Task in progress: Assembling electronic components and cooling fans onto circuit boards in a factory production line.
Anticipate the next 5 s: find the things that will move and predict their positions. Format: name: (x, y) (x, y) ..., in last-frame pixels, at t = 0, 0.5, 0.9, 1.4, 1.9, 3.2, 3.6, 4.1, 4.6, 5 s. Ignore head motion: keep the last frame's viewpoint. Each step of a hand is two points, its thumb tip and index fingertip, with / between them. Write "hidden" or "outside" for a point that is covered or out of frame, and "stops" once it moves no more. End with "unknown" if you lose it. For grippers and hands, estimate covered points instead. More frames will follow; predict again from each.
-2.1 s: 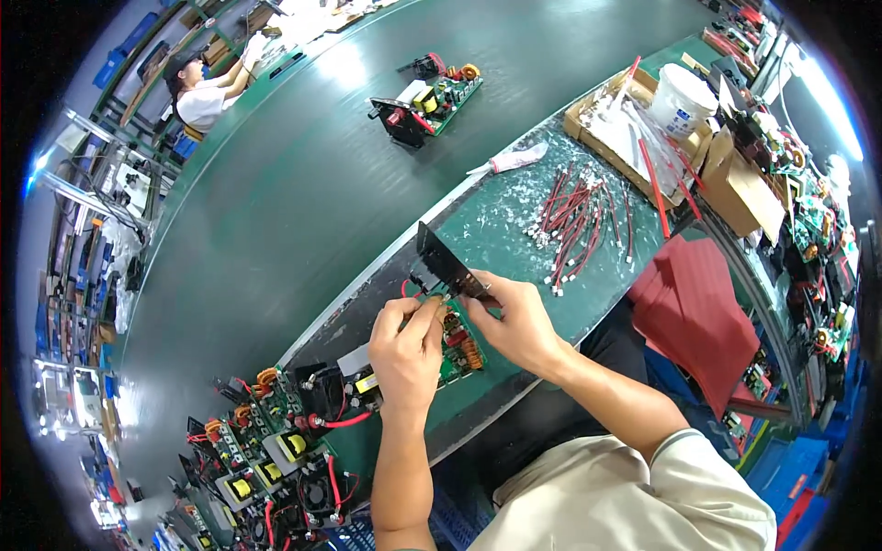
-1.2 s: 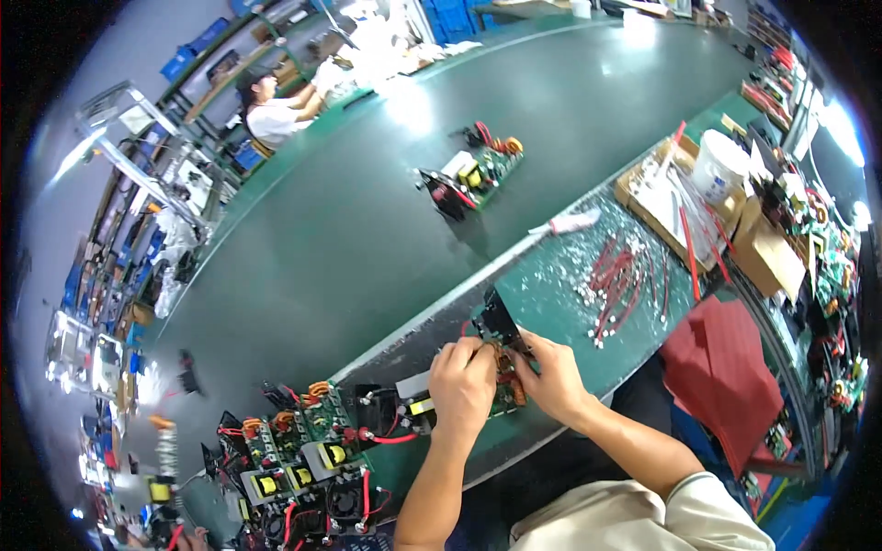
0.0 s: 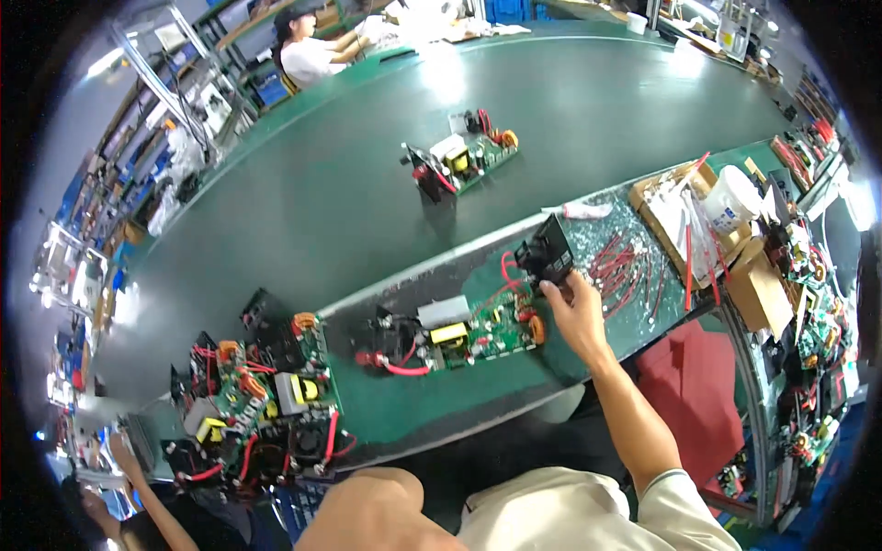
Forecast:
black socket panel: (547, 252) (529, 263) stops
red-handled brush: (689, 266) (689, 266) (689, 266) (689, 266) (689, 266) (689, 266) (689, 266) (689, 266) (685, 240) (704, 240)
left hand: outside outside (187, 513)/(242, 550) (473, 389)/(453, 326) (486, 371)/(442, 311) (494, 369)/(444, 318) (488, 365)/(445, 323) (468, 365)/(432, 317) (410, 378)/(394, 361) (418, 369)/(403, 354)
right hand: (541, 288)/(547, 288) (527, 296)/(533, 291) (529, 289)/(533, 287) (537, 342)/(545, 297) (510, 369)/(508, 298) (512, 373)/(511, 300) (506, 370)/(509, 305) (551, 340)/(557, 283) (678, 238)/(676, 230) (680, 228)/(683, 220)

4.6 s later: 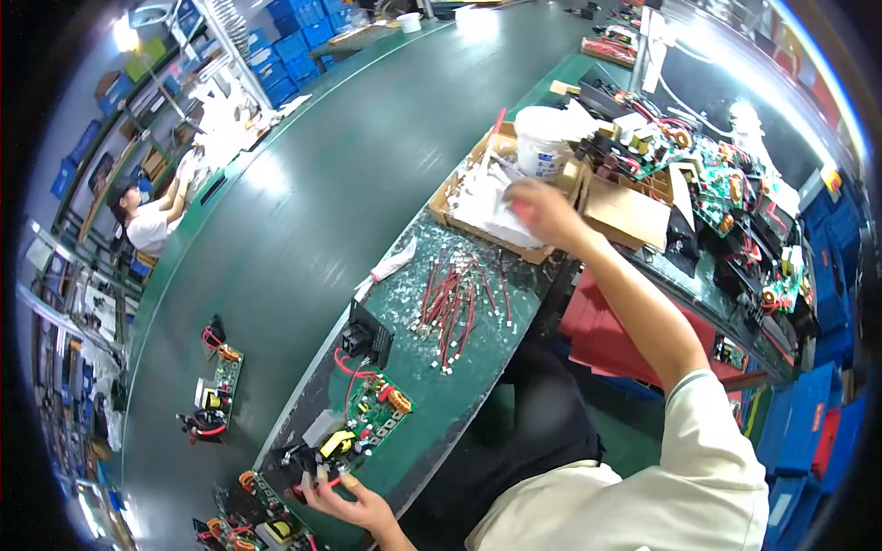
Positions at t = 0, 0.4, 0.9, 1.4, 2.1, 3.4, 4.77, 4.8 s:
green circuit board with fan: (345, 433) (350, 433) (353, 432) (353, 432) (356, 419) (356, 423) (347, 438) (345, 437)
red-handled brush: (524, 211) (548, 195) (556, 187) (547, 199) (466, 358) (430, 341) (545, 236) (543, 242)
left hand: (337, 476)/(316, 469) (342, 465)/(323, 459) (345, 465)/(328, 460) (347, 462)/(329, 457) (403, 438)/(331, 425) (403, 436)/(333, 423) (307, 465)/(261, 441) (307, 462)/(267, 436)
right hand: (515, 213)/(510, 206) (516, 200)/(516, 190) (520, 197)/(515, 190) (519, 211)/(510, 204) (427, 410)/(416, 401) (399, 383)/(385, 383) (530, 218)/(519, 205) (531, 219)/(520, 205)

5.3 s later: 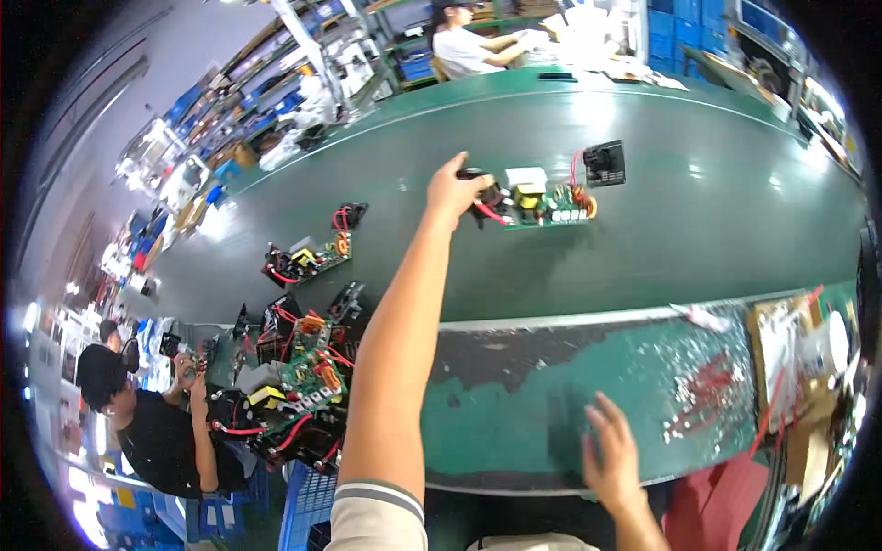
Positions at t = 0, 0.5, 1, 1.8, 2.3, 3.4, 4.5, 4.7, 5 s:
green circuit board with fan: (531, 201) (483, 231) stops
black socket panel: (604, 163) (529, 196) stops
green circuit board with fan: (309, 258) (326, 250) (307, 254) (586, 454) (592, 426) (578, 398) stops
left hand: (491, 177)/(465, 153) (304, 272)/(303, 241) (283, 252)/(282, 236) (489, 372)/(526, 359) (575, 386)/(606, 379) (552, 331)/(550, 310) (580, 364)/(582, 356) (585, 360)/(584, 354) (583, 351)/(579, 334)
right hand: (607, 441)/(607, 410) (558, 445)/(566, 413) (553, 438)/(554, 408) outside outside/(742, 544) (618, 356)/(620, 347) (606, 355)/(602, 345) (600, 357)/(596, 346) (595, 354)/(589, 342)

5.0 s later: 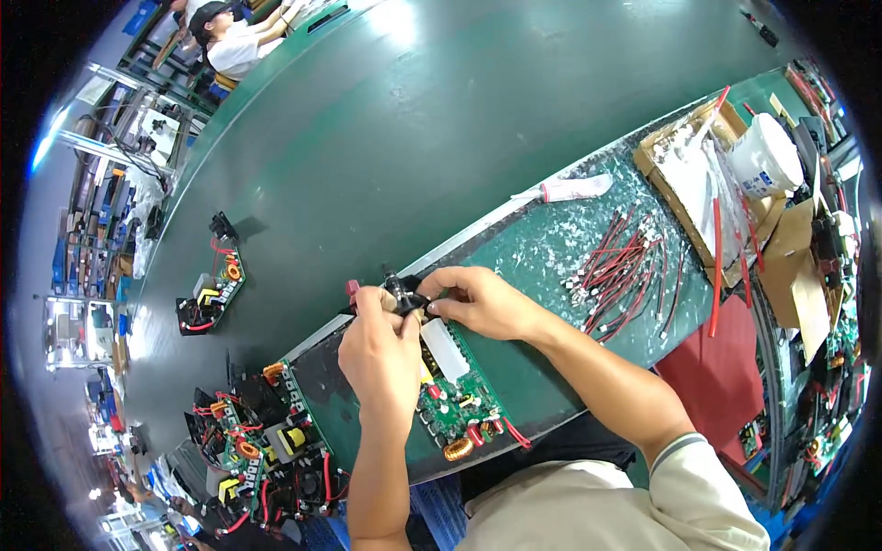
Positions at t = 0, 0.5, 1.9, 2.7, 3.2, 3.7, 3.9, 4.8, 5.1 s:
green circuit board with fan: (441, 372) (438, 371) (440, 378) (441, 378) (441, 377) (453, 393) (453, 393) (453, 393) (452, 381)
white glue tube: (571, 189) (571, 189) (571, 189) (571, 189) (571, 189) (571, 189) (575, 184) (554, 259) (507, 290)
left hand: (413, 316)/(391, 305) (397, 315)/(385, 274) (437, 357)/(408, 310) (439, 348)/(409, 302) (433, 345)/(407, 296) (545, 210)/(550, 153) (539, 201)/(555, 151) (470, 317)/(454, 258) (451, 343)/(420, 301)
right hand: (434, 307)/(422, 296) (451, 288)/(440, 283) (439, 304)/(434, 305) (425, 303)/(427, 294) (428, 295)/(430, 282) (521, 302)/(507, 286) (592, 240)/(602, 213) (566, 239)/(539, 238) (515, 276)/(494, 274)

